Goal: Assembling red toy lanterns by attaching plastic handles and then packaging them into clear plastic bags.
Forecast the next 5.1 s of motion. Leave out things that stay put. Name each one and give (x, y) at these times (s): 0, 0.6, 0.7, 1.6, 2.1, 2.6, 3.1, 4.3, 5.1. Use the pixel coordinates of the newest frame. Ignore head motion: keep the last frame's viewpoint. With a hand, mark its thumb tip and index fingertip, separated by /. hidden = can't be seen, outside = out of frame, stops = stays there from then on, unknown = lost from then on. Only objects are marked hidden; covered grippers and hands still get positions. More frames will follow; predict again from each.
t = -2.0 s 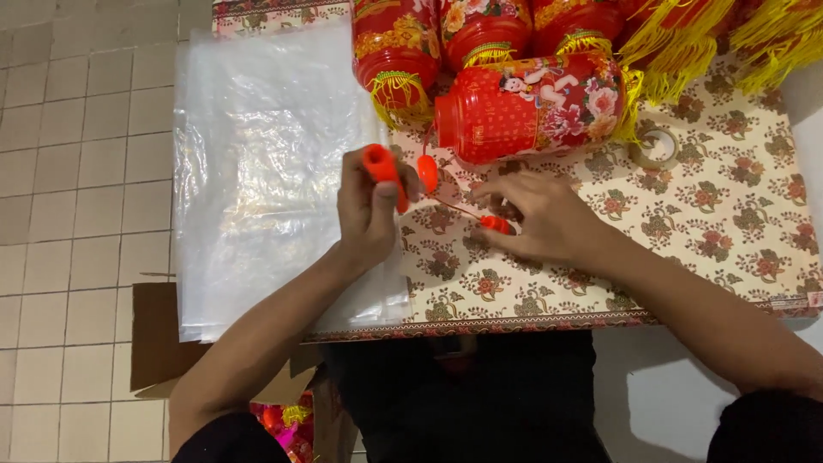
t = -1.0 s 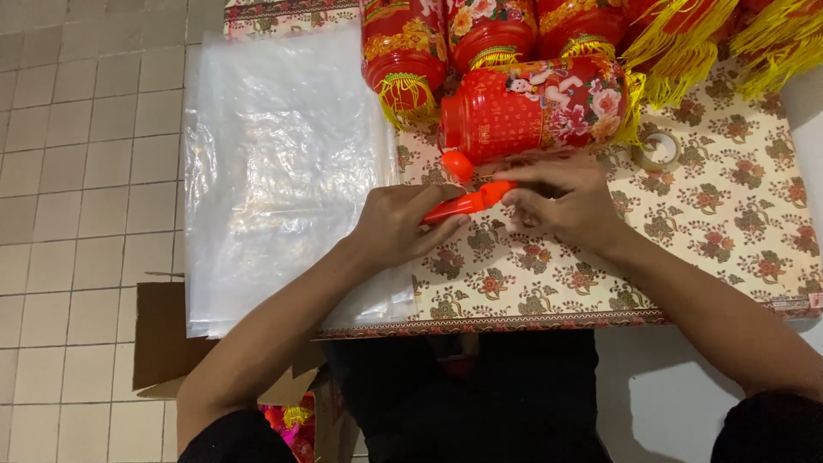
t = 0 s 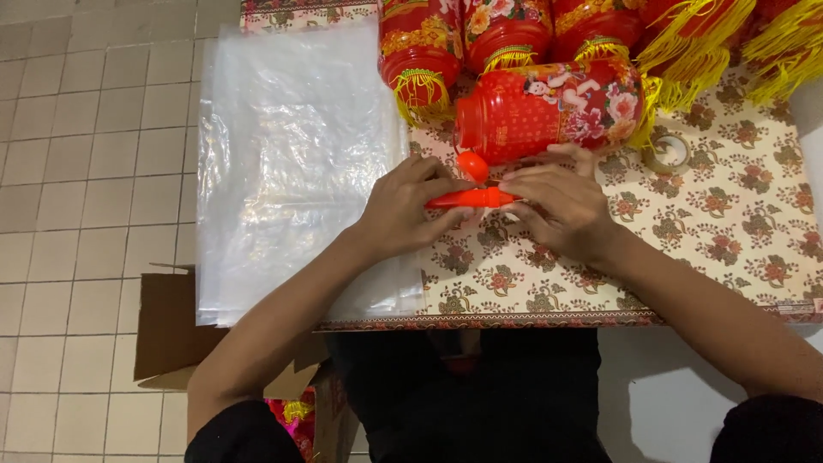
orange-red plastic handle: (463, 198) (462, 196) (461, 197) (464, 193) (463, 196) (463, 194) (467, 189) (465, 172) (465, 191)
left hand: (470, 209)/(469, 186) (466, 217)/(464, 178) (466, 205)/(462, 180) (466, 211)/(463, 182) (472, 211)/(462, 185) (467, 211)/(464, 183) (464, 199)/(463, 179) (418, 160)/(430, 157) (460, 203)/(463, 182)
right hand: (503, 205)/(504, 194) (501, 203)/(504, 194) (503, 203)/(504, 194) (501, 200)/(507, 194) (500, 198)/(503, 193) (501, 199)/(505, 194) (502, 196)/(510, 194) (510, 186)/(522, 185) (511, 194)/(513, 184)

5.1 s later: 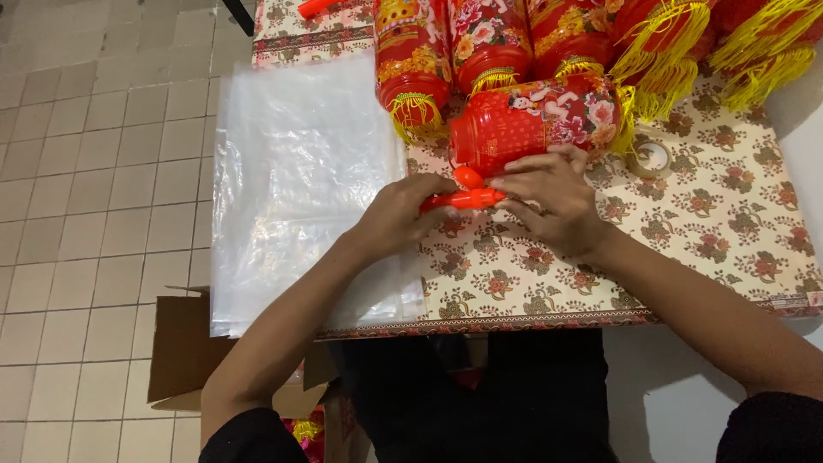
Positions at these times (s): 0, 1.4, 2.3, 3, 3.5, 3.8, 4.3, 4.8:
red toy lantern with yellow tassel: (538, 123) (538, 123) (538, 123) (538, 123) (527, 128) (519, 149) (515, 132) (503, 126)
orange-red plastic handle: (458, 201) (453, 205) (427, 207) (419, 199) (410, 200) (461, 182) (482, 182) (488, 193)
left hand: (454, 212)/(456, 192) (450, 209)/(455, 195) (436, 203)/(418, 196) (412, 211)/(421, 189) (418, 182)/(421, 159) (468, 173)/(453, 140) (501, 180)/(462, 155) (506, 185)/(470, 146)
right hand: (500, 200)/(501, 192) (500, 206)/(503, 206) (500, 204)/(498, 195) (512, 183)/(521, 115) (519, 169)/(560, 95) (546, 141)/(581, 89) (486, 227)/(538, 128) (485, 213)/(504, 168)

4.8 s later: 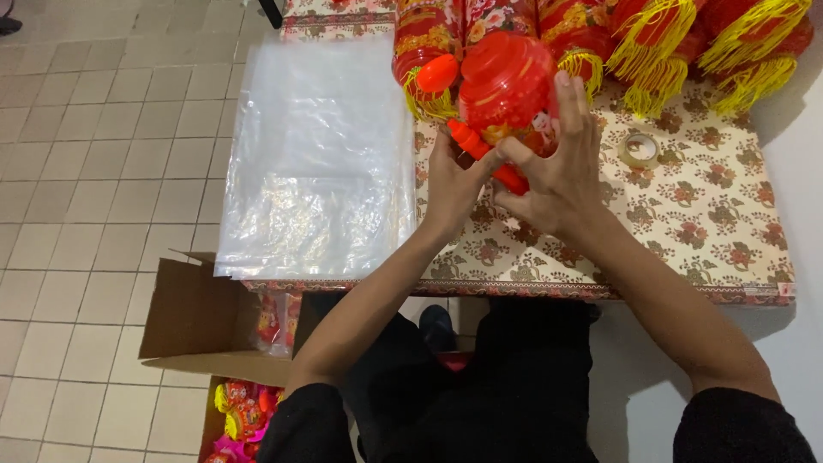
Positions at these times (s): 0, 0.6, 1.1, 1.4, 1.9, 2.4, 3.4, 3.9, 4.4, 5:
orange-red plastic handle: (489, 158) (483, 160) (488, 156) (488, 154) (481, 152) (481, 159) (490, 142) (491, 138) (493, 136) (499, 134)
clear plastic bag: (319, 159) (319, 159) (319, 159) (319, 159) (319, 159) (319, 159) (323, 153) (320, 159) (320, 183) (308, 214)
left hand: (506, 144)/(476, 114) (477, 133)/(485, 156) (466, 123)/(493, 132) (469, 124)/(499, 136) (471, 128)/(487, 143) (479, 135)/(476, 126) (336, 230)/(333, 218) (306, 217)/(308, 234) (330, 230)/(335, 232) (343, 227)/(311, 191)
right hand: (485, 182)/(506, 136) (483, 188)/(505, 145) (516, 183)/(526, 145) (515, 170)/(522, 138) (506, 166)/(516, 137) (507, 168)/(511, 145) (524, 148)/(527, 129) (525, 142)/(526, 122) (528, 142)/(529, 123) (533, 140)/(537, 117)

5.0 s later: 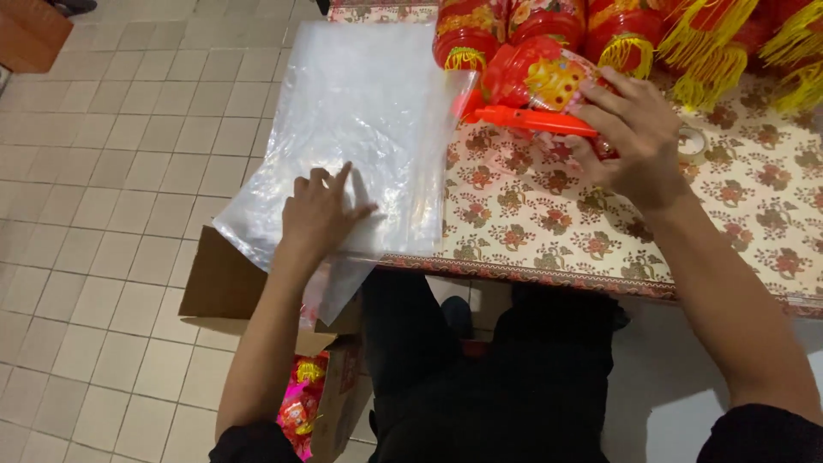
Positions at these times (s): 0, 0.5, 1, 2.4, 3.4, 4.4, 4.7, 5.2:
red toy lantern with yellow tassel: (545, 81) (561, 68) (565, 74) (495, 155) (466, 155) (446, 156) (423, 159) (421, 161)
orange-red plastic handle: (536, 121) (548, 112) (558, 115) (498, 201) (440, 219) (430, 218) (425, 209) (437, 216)
clear plastic bag: (341, 193) (347, 195) (350, 195) (426, 155) (477, 194) (479, 192) (471, 202) (471, 202)
left hand: (373, 206)/(346, 169) (377, 214)/(378, 184) (439, 208)/(445, 196) (497, 199)/(504, 190) (501, 263)/(515, 260) (458, 240)/(469, 233) (473, 254)/(486, 245) (392, 239)/(400, 229)
right hand: (571, 129)/(577, 106) (591, 122)/(600, 101) (594, 127)/(603, 101) (510, 202)/(515, 186) (486, 218)/(468, 188) (502, 213)/(495, 180) (505, 214)/(495, 183) (563, 214)/(553, 182)

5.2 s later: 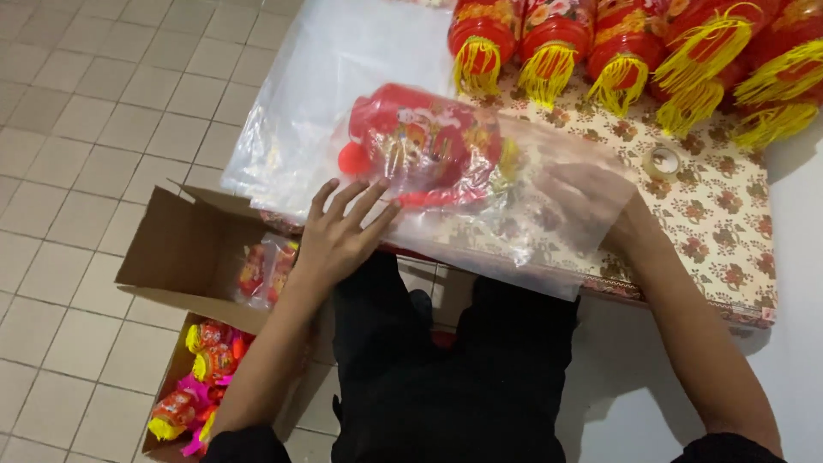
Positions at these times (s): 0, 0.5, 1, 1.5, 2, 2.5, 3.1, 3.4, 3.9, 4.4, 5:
red toy lantern with yellow tassel: (427, 141) (433, 153) (437, 149) (432, 158) (445, 157) (496, 84) (573, 77) (563, 80) (558, 116) (573, 163) (542, 141)
orange-red plastic handle: (435, 198) (443, 205) (450, 194) (450, 205) (463, 203) (490, 137) (578, 128) (572, 119) (534, 154) (514, 180) (468, 111)
clear plastic bag: (476, 186) (477, 185) (479, 157) (470, 165) (491, 166) (549, 71) (587, 72) (573, 79) (589, 82) (565, 147) (541, 133)
left hand: (387, 217)/(397, 207) (379, 207)/(396, 198) (318, 200)/(382, 185) (341, 151)/(375, 109) (456, 147)/(439, 107) (430, 66)/(429, 51) (480, 76)/(498, 54) (482, 72)/(497, 52) (494, 78)/(516, 108) (500, 100)/(520, 124) (486, 88)/(510, 116)
right hand: (549, 212)/(543, 181) (514, 284)/(526, 227) (557, 203)/(539, 203) (564, 165)/(556, 155) (556, 162)/(542, 149) (583, 191)/(590, 185) (598, 122)/(699, 59) (590, 128)/(656, 65) (579, 150)/(549, 81) (592, 90)/(521, 87) (549, 70)/(497, 42)

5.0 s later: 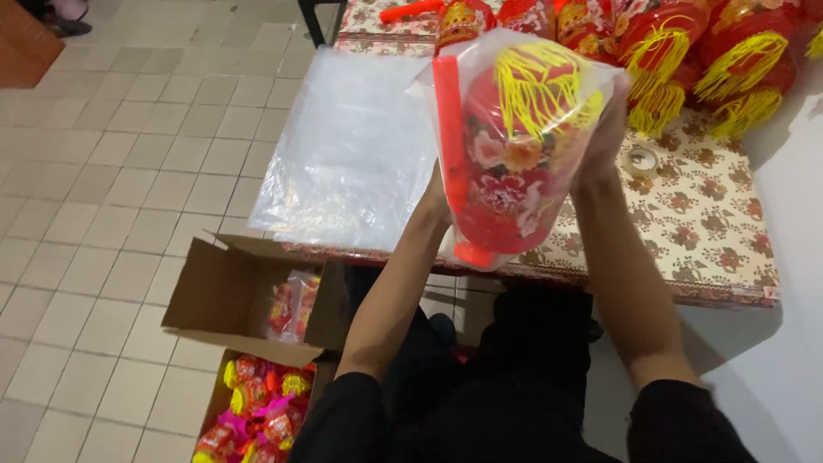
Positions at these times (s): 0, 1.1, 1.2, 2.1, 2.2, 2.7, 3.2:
red toy lantern with yellow tassel: (517, 148) (177, 313) (159, 316) (296, 305) (296, 305) (248, 272) hidden
orange-red plastic handle: (450, 131) (122, 323) (117, 319) (280, 291) (280, 288) (229, 272) hidden
clear plastic bag: (514, 141) (166, 319) (150, 319) (295, 309) (295, 308) (246, 273) hidden
left hand: (463, 111)/(490, 132) (107, 338)/(60, 347) (103, 335)/(119, 319) (306, 313)/(291, 289) (308, 315)/(291, 288) (222, 283)/(202, 271) (489, 185)/(499, 151)
right hand: (508, 90)/(467, 74) (193, 313)/(209, 247) (190, 313)/(210, 263) (297, 307)/(324, 305) (294, 302)/(331, 300) (239, 332)/(232, 310) (603, 85)/(612, 71)

